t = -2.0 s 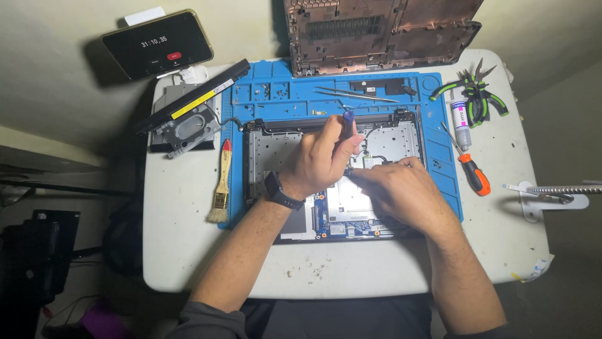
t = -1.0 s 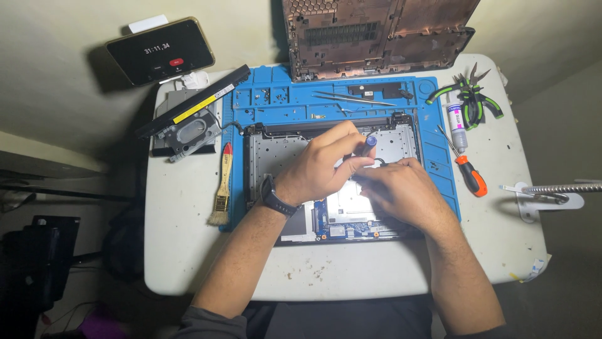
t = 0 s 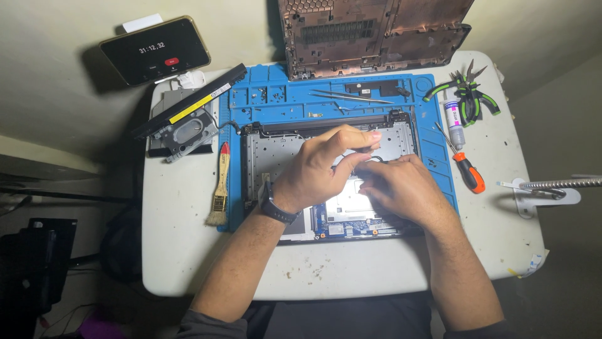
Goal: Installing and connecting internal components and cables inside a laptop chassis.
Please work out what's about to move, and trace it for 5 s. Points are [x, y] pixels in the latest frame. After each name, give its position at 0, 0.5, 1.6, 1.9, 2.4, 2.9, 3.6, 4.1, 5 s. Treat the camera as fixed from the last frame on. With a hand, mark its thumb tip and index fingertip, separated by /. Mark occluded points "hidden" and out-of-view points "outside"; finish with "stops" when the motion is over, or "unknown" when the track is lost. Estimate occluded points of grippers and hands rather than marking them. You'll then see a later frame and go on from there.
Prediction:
left hand: [371, 155]/[383, 137] [368, 152]/[376, 132] [366, 154]/[373, 129] [367, 155]/[375, 130] [368, 158]/[380, 134] [365, 160]/[375, 137] [366, 164]/[372, 137] [367, 164]/[376, 144] [361, 160]/[370, 137]
right hand: [367, 192]/[365, 180] [366, 193]/[362, 178] [383, 228]/[363, 177] stops

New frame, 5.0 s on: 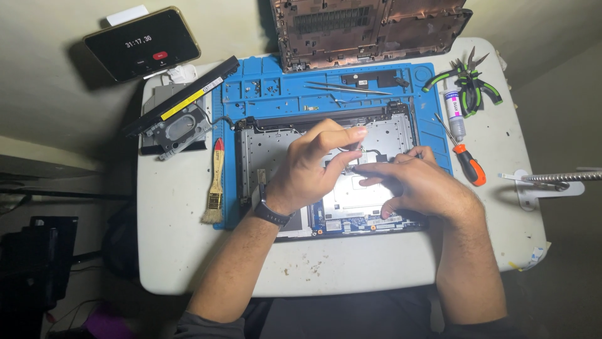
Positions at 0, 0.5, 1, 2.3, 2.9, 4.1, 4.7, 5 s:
blue-capped precision screwdriver: [354, 147] [337, 153] [269, 184] [269, 184] [269, 184] [348, 161] [352, 163] hidden
left hand: [357, 156]/[365, 133] [335, 162]/[336, 144] [337, 215]/[339, 173] [338, 213]/[332, 172] [337, 211]/[334, 173] [350, 107]/[345, 146] [357, 111]/[348, 149] [367, 119]/[371, 130]
right hand: [381, 224]/[362, 173] [383, 225]/[362, 176] [390, 223]/[391, 177] [391, 223]/[385, 178] [382, 231]/[372, 188] [364, 196]/[367, 195] stops

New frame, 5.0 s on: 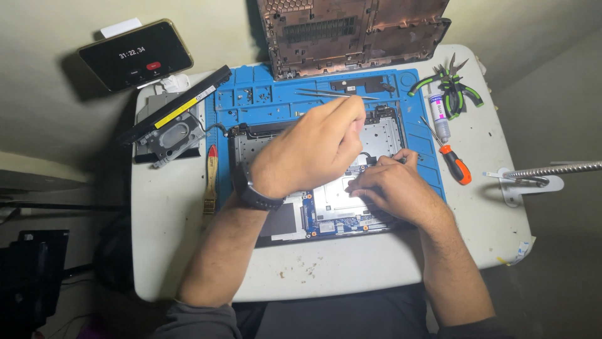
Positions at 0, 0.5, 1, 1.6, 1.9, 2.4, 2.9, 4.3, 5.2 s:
left hand: [350, 121]/[356, 132] [354, 129]/[341, 142] [360, 141]/[350, 154] [353, 138]/[344, 145] [350, 154]/[340, 155] [359, 139]/[348, 150] [359, 141]/[347, 152] [357, 153]/[345, 157] [362, 142]/[350, 156]
right hand: [352, 196]/[355, 195] [352, 197]/[355, 195] [353, 197]/[354, 194] [351, 212]/[354, 195] stops

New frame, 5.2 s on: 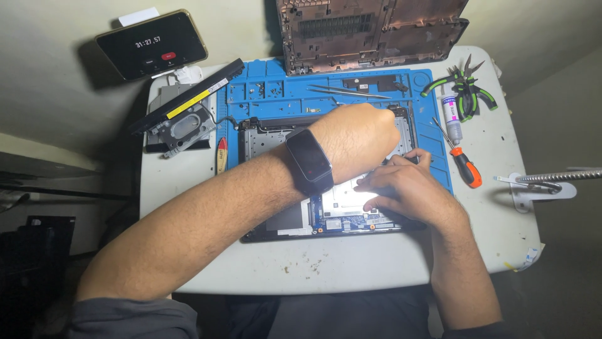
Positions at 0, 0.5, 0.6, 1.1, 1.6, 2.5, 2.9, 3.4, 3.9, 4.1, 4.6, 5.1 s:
left hand: [376, 140]/[363, 153] [376, 142]/[363, 153] [377, 141]/[364, 153] [375, 138]/[362, 152] [360, 142]/[342, 146] [375, 162]/[367, 156] [378, 161]/[369, 156] [391, 159]/[377, 159] [410, 169]/[392, 177] [417, 172]/[398, 181] [411, 167]/[390, 169] [417, 169]/[391, 172]
right hand: [362, 212]/[362, 193] [362, 212]/[361, 193] [361, 213]/[362, 192] [361, 213]/[361, 192] [364, 195]/[368, 187] [376, 185]/[375, 181] [376, 186]/[375, 181] [374, 192]/[378, 183] [396, 170]/[404, 170] [400, 176]/[404, 170] stops

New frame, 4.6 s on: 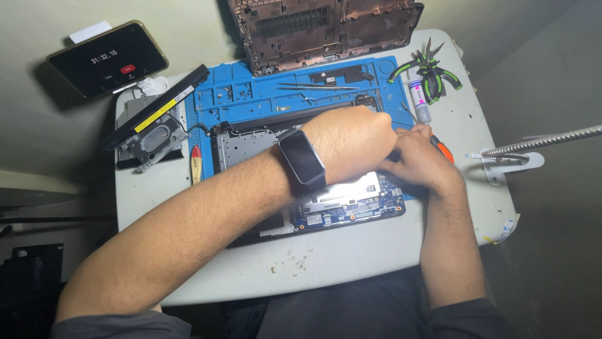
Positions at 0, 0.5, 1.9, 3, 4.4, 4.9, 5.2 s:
left hand: [379, 153]/[359, 158] [385, 155]/[361, 161] [380, 153]/[369, 161] [380, 150]/[367, 160] [382, 146]/[370, 160] [375, 149]/[366, 158] [382, 157]/[372, 162]
right hand: [375, 168]/[379, 159] [374, 167]/[378, 157] [381, 165]/[381, 160] [384, 154]/[388, 154] stops

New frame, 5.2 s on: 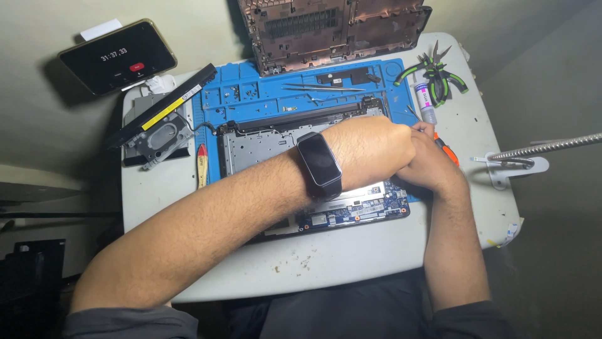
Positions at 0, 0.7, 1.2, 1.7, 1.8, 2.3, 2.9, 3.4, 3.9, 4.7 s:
left hand: [388, 159]/[378, 165] [399, 147]/[392, 152] [391, 154]/[379, 163] [389, 155]/[377, 164] [387, 154]/[375, 163] [377, 134]/[366, 149] [371, 129]/[364, 138] [369, 133]/[359, 139] [374, 129]/[364, 136] [373, 130]/[364, 134]
right hand: [389, 160]/[385, 157] [390, 163]/[388, 159] [368, 173]/[369, 164] [368, 174]/[375, 160] [368, 173]/[377, 158] [369, 152]/[373, 155] [365, 146]/[364, 148] stops

